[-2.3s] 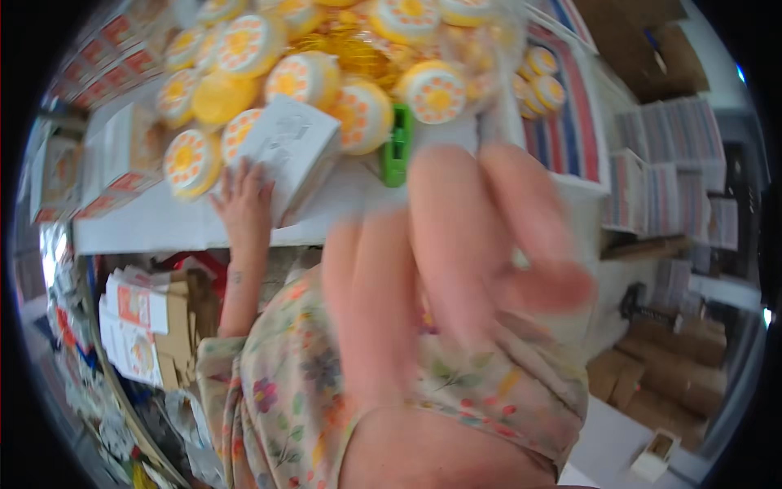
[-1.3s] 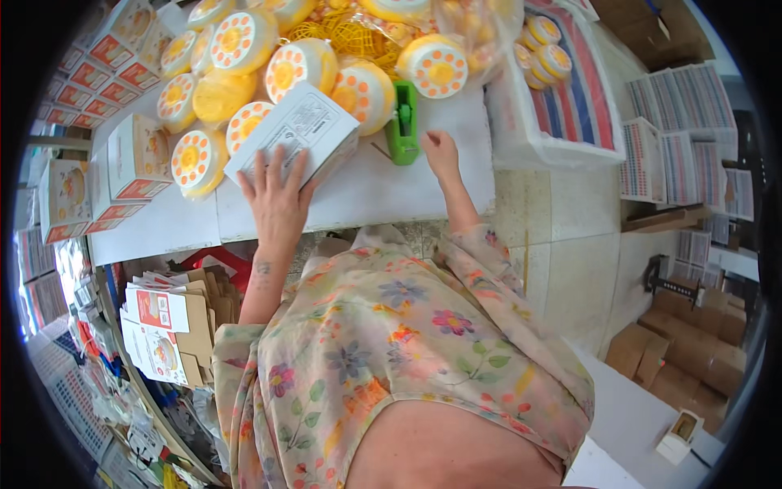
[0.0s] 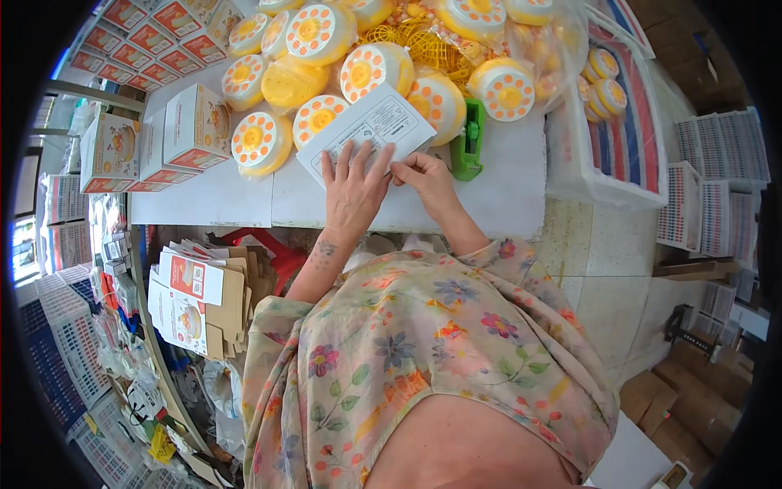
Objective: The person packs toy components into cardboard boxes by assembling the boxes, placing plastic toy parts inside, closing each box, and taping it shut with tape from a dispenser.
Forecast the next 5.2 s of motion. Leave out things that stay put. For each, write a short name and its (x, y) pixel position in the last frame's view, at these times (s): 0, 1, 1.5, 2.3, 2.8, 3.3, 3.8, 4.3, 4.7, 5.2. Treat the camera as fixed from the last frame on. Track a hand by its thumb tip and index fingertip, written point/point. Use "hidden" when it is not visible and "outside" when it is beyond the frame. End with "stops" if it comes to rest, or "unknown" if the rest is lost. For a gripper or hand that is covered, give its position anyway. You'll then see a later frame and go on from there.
white printed cardboard box: (367, 137) (355, 214) (326, 176) (356, 154) (315, 155) (354, 154) (354, 157) (358, 154) stops
round yellow and white toy base: (376, 72) (376, 72) (376, 72) (398, 42) (367, 180) (347, 159) (357, 150) stops
clear bag of small toy parts: hidden hidden hidden hidden hidden hidden hidden (458, 92) (380, 155) (364, 177)
left hand: (386, 178)/(387, 149) (261, 206)/(301, 195) (335, 239)/(287, 214) (378, 214)/(367, 184) (382, 211)/(373, 186) (373, 210)/(365, 187) (377, 208)/(361, 191) (385, 194)/(364, 182) (391, 198)/(360, 175) (378, 185)/(340, 159)
right hand: (395, 169)/(396, 171) (428, 173)/(418, 192) (399, 160)/(388, 138) (432, 34)/(432, 17) (403, 178)/(354, 135) (371, 172)/(339, 160) (463, 58)/(465, 43) (512, 84)/(480, 60) (401, 152)/(378, 139) (355, 180)/(348, 164)

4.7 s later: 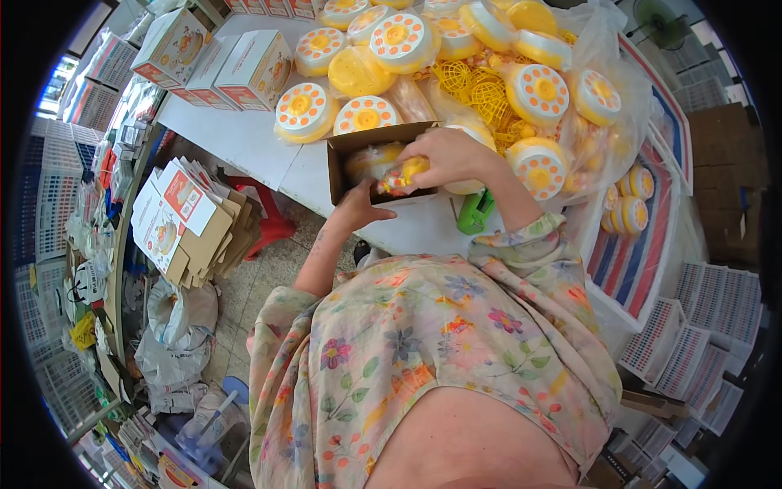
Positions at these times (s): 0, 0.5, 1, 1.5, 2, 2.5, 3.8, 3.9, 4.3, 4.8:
clear bag of small toy parts: (402, 176) (379, 187) (366, 185) (362, 190) (359, 196) stops
yellow plastic basket: hidden hidden hidden hidden hidden (453, 98) (423, 161) (457, 192) (442, 196) (418, 177)
yellow plastic basket: hidden hidden hidden hidden hidden hidden (474, 214) (465, 231) (449, 190) (421, 173)
left hand: (393, 217)/(377, 183) (388, 200)/(366, 162) (364, 194)/(365, 191) (370, 199)/(383, 180) (373, 213)/(385, 197) (373, 217)/(385, 199) (394, 186)/(402, 168) (412, 202)/(425, 187) (422, 232)/(424, 211) (384, 190)/(359, 148)
right hand: (421, 183)/(407, 161) (370, 187)/(370, 169) (372, 204)/(367, 174) (492, 98)/(493, 90) (484, 98)/(480, 82) (454, 89)/(446, 87) (482, 194)/(474, 185) (469, 213)/(461, 206) (480, 167)/(449, 166) (402, 177)/(404, 147)

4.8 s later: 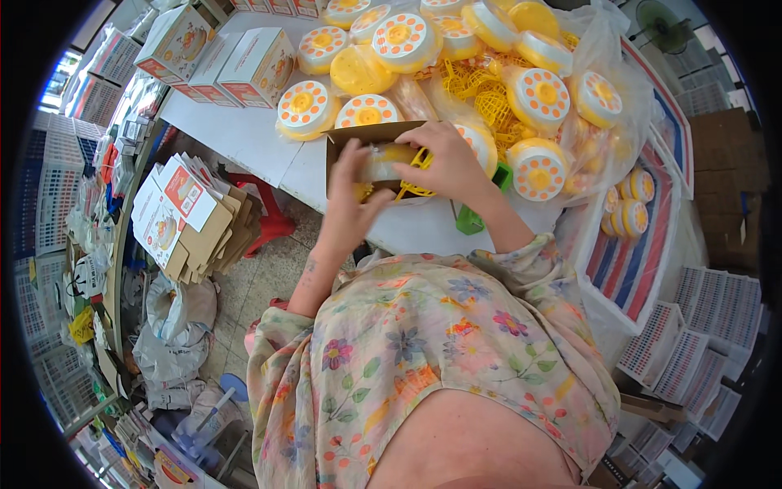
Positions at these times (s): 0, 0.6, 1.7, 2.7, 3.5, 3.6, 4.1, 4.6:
white printed cardboard box: (379, 163) (383, 174) (379, 169) (386, 168) (387, 177) stops
yellow plastic basket: (418, 175) (407, 193) hidden (405, 182) hidden hidden hidden hidden
yellow plastic basket: (420, 171) (407, 190) hidden (406, 180) hidden hidden hidden hidden
left hand: (384, 187)/(358, 145) (396, 231)/(390, 231) (333, 174)/(338, 156) (358, 175)/(326, 149) (335, 188)/(346, 171) (335, 191)/(345, 173) (370, 217)/(369, 163) (369, 214)/(371, 175)
right hand: (402, 175)/(404, 145) (378, 157)/(391, 156) (383, 175)/(392, 170) (432, 154)/(440, 127) (429, 167)/(437, 130) (435, 166)/(434, 132) (424, 205)/(395, 166) (414, 207)/(395, 172)

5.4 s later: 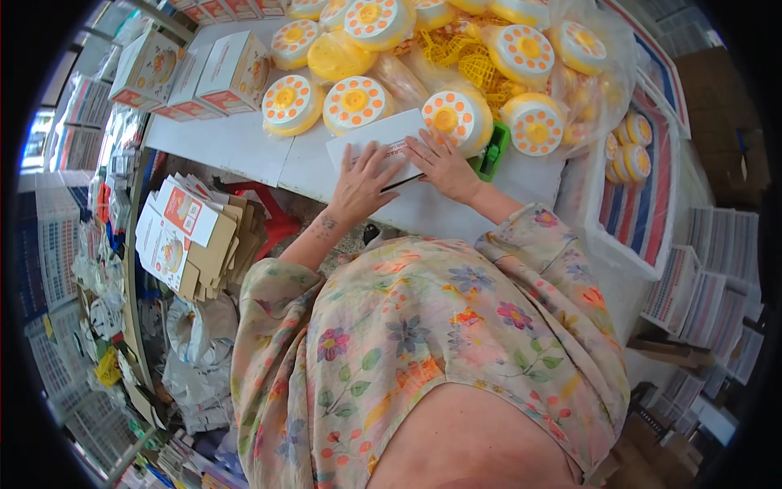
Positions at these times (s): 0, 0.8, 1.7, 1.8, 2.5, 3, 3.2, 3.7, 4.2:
white printed cardboard box: (379, 152) (386, 148) (386, 147) (385, 147) (385, 150) (383, 153) (368, 170) (176, 84) (155, 64)
left hand: (389, 190)/(398, 160) (394, 187)/(408, 170) (396, 185)/(407, 160) (396, 186)/(405, 158) (392, 186)/(404, 163) (351, 148)/(334, 140) (338, 181)/(309, 166) (156, 119)/(134, 132) (147, 74)/(132, 87)
right hand: (422, 179)/(405, 149) (480, 197)/(476, 201) (428, 200)/(424, 203) (411, 194)/(405, 194) (404, 181)/(406, 186) (414, 178)/(429, 153) (407, 187)/(415, 161) (226, 70)/(236, 43) (186, 46)/(199, 20)

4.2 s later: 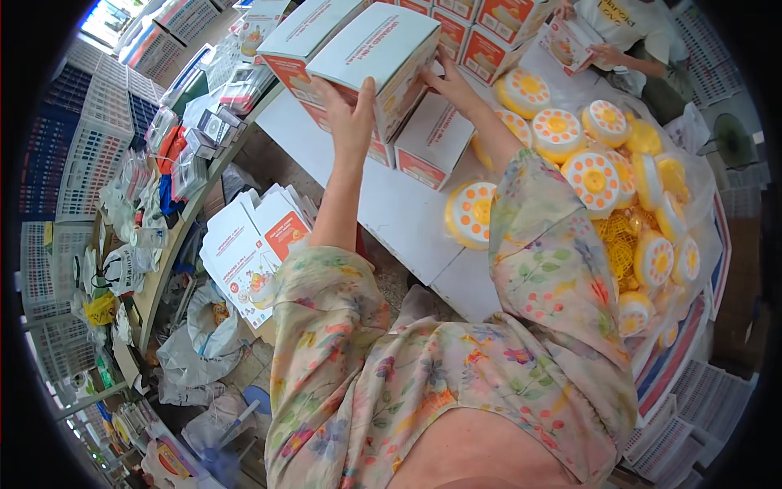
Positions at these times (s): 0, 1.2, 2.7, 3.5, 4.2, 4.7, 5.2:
white printed cardboard box: (376, 67) (435, 104) stops
white printed cardboard box: (259, 253) (269, 262) (556, 310) (539, 308) (549, 336) (548, 327) (559, 319)
left hand: (368, 79)/(318, 68) (256, 315)/(244, 321) (516, 324)/(507, 306) (524, 311)/(521, 292) (530, 363)/(552, 328) (532, 364)/(556, 328) (533, 366)/(557, 357)
right hand: (417, 71)/(437, 41) (429, 276)/(423, 267) (605, 352)/(606, 340) (573, 344)/(584, 323) (571, 355)/(587, 321) (567, 365)/(564, 341) (592, 337)/(591, 316)

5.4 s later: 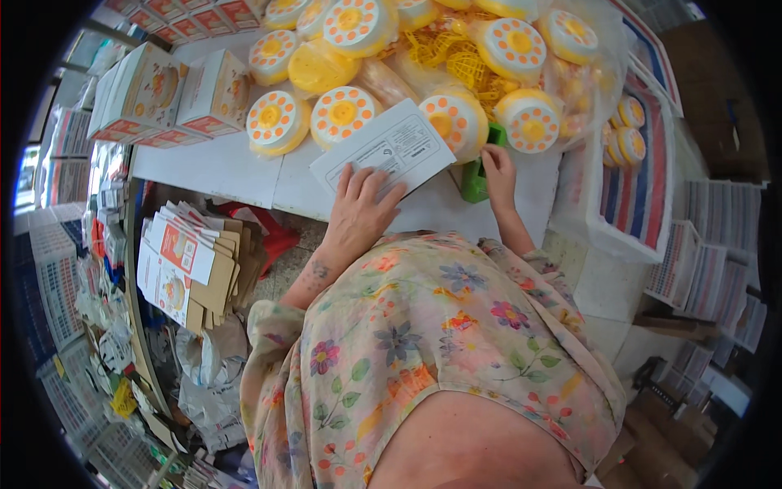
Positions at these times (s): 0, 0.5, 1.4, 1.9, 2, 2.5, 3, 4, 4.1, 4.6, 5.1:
white printed cardboard box: (384, 153) (389, 148) (389, 147) (395, 166) (373, 176) (309, 117) (398, 188) (386, 148) (380, 153) (381, 162) (400, 143)
round yellow and white toy base: (453, 125) (453, 125) (453, 125) (453, 125) (453, 125) (453, 125) (449, 127) (378, 169) (387, 171) stops
yellow plastic basket: hidden hidden hidden hidden hidden hidden hidden (483, 96) (483, 96) (460, 102) (512, 81)
left hand: (389, 216)/(405, 190) (397, 200)/(413, 177) (396, 197)/(416, 170) (332, 181)/(317, 154) (285, 172)/(305, 160) (275, 215)/(219, 177) (351, 212)/(359, 185) (337, 125)/(340, 119) (331, 131)/(333, 126) (330, 134)/(332, 132) (333, 126)/(321, 87)
right hand: (484, 153)/(483, 146) (485, 196)/(485, 200) (419, 187)/(417, 191) (459, 158)/(448, 156) (447, 160)/(430, 162) (426, 155)/(421, 118) (453, 126)/(479, 96) (407, 171)/(377, 155) (431, 138)/(417, 127) (479, 101)/(483, 97) (536, 88)/(522, 88)

